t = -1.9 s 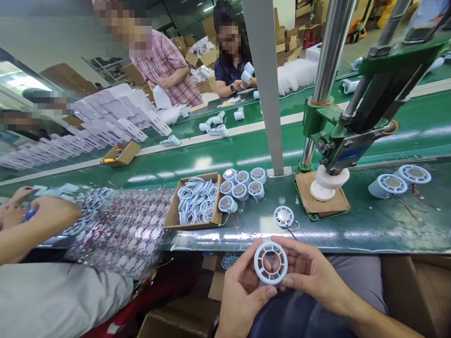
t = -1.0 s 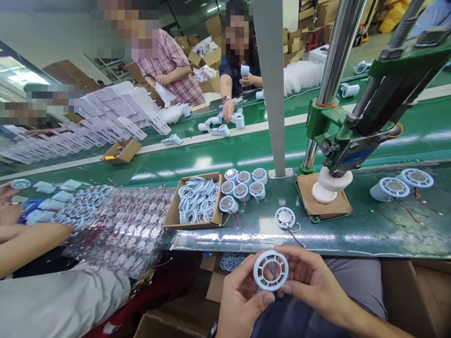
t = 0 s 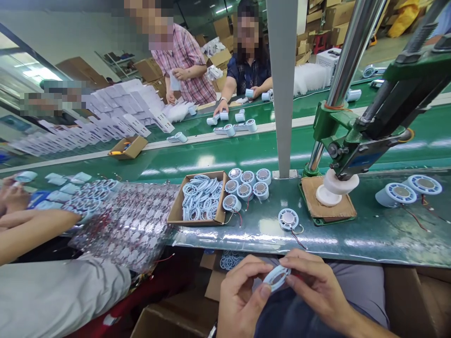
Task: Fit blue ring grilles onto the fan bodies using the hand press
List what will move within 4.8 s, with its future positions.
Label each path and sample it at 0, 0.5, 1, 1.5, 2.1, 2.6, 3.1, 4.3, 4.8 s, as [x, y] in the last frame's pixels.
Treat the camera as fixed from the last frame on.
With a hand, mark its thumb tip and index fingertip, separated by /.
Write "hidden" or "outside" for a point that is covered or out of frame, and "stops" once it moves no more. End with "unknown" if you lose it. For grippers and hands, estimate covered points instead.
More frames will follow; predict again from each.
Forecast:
blue ring grille: [276, 278] [277, 284] [260, 280] hidden hidden hidden hidden hidden hidden
left hand: [270, 283]/[273, 273] [266, 251]/[266, 282] [259, 265]/[253, 275] [190, 230]/[195, 227] [213, 204]/[212, 204] [279, 272]/[265, 235] [284, 278]/[273, 239] [283, 281]/[271, 242] [283, 278]/[270, 239]
right hand: [286, 277]/[275, 263] [286, 280]/[269, 267] [296, 270]/[280, 250] [315, 232]/[311, 220] [290, 229]/[284, 218] [293, 258]/[281, 237] [296, 256]/[281, 239] [296, 263]/[281, 245] [295, 256]/[278, 242]

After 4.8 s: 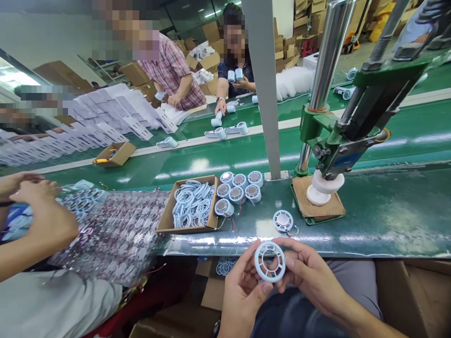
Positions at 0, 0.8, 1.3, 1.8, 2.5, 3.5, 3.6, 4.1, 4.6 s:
blue ring grille: [270, 261] [266, 267] [267, 260] [261, 231] hidden hidden hidden hidden hidden
left hand: [273, 281]/[261, 241] [257, 270]/[255, 244] [265, 271]/[253, 243] [262, 238]/[255, 221] [200, 204]/[193, 196] [276, 273]/[254, 229] [278, 276]/[257, 231] [275, 276]/[267, 249] unknown
right hand: [284, 258]/[269, 245] [279, 271]/[274, 253] [281, 268]/[277, 255] [284, 233]/[282, 210] [285, 229]/[282, 214] [286, 252]/[275, 231] [287, 252]/[276, 231] [284, 261]/[272, 237] [300, 248]/[293, 238]

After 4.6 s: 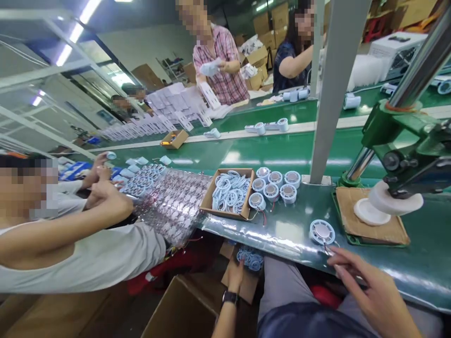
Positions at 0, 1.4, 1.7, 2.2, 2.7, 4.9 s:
blue ring grille: hidden [315, 264] [313, 265] [320, 279] [319, 280] [348, 213]
blue fan body with wires: [321, 232] [321, 232] [321, 232] [321, 232] [321, 232] [345, 217]
right hand: [341, 267]/[332, 253] [324, 276]/[310, 244] [326, 280]/[311, 250] [329, 284]/[313, 249] [331, 280]/[312, 254] unknown

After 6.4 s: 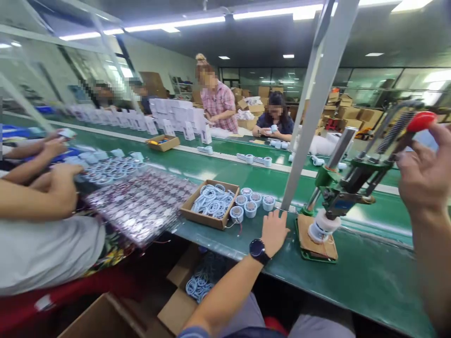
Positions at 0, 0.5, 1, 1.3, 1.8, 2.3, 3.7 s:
blue ring grille: [321, 226] [331, 231] [372, 248] stops
blue ring grille: hidden hidden [249, 210] [284, 244] [284, 253] [282, 257] [273, 264]
blue fan body with wires: [319, 232] [329, 235] [367, 251] stops
red-handled press lever: [421, 122] [417, 125] [413, 128] stops
left hand: [288, 229]/[287, 217] [230, 195]/[228, 189] [248, 202]/[247, 208] [283, 239]/[281, 235] [287, 275]/[278, 240] [285, 279]/[273, 242] [270, 282]/[264, 255]
right hand: [399, 154]/[424, 124] [317, 223]/[345, 217] [349, 249]/[360, 235] [284, 241]/[282, 227] [293, 245]/[291, 225] [291, 249]/[286, 225] [281, 269]/[281, 231]

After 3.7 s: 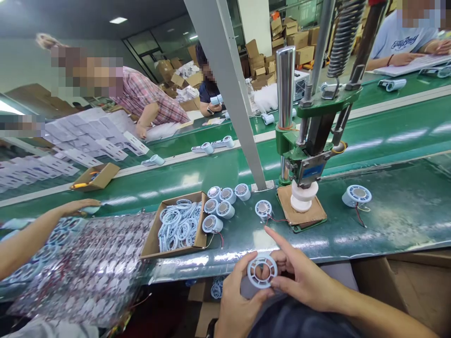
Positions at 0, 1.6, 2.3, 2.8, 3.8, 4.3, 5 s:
blue ring grille: hidden hidden [264, 268] [261, 275] [251, 270] [256, 267] [269, 245]
blue fan body with wires: [264, 209] [264, 209] [264, 209] [264, 209] [262, 229] [271, 246] [270, 249]
left hand: [266, 288]/[254, 256] [184, 199]/[180, 197] [263, 290]/[249, 251] [271, 301]/[253, 258] [263, 283]/[240, 256] [270, 283]/[249, 257] [272, 255]/[262, 236]
right hand: [268, 284]/[260, 227] [277, 234]/[274, 230] [271, 263]/[271, 225] [274, 275]/[266, 232] [265, 236]/[254, 221] [273, 254]/[267, 231] [277, 254]/[273, 228]

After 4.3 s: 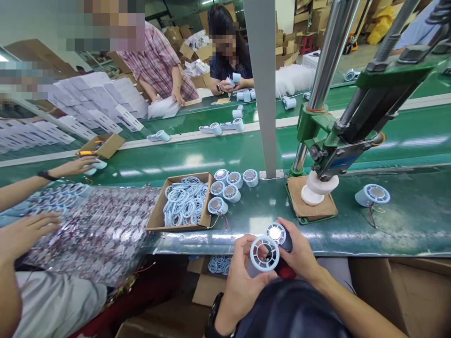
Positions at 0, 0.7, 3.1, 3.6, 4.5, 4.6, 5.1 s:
blue ring grille: [264, 253] [275, 234] [320, 192] [358, 200] [369, 199] stops
blue ring grille: hidden hidden hidden [212, 203] [247, 234] [246, 235] [272, 259]
blue fan body with wires: [277, 235] [276, 238] [318, 198] [354, 204] [365, 202] stops
blue fan body with wires: [250, 177] [250, 177] [250, 177] [250, 177] [257, 190] [269, 209] [290, 223]
left hand: [277, 271]/[256, 243] [277, 243]/[268, 224] [208, 180]/[203, 173] [202, 200]/[206, 196] [245, 240]/[242, 223] [245, 242]/[241, 225] [262, 271]/[237, 235]
right hand: [277, 243]/[275, 220] [281, 243]/[281, 218] [341, 187]/[385, 158] [343, 199]/[344, 184] [259, 198]/[251, 190] [275, 217]/[262, 208] [286, 270]/[274, 238]

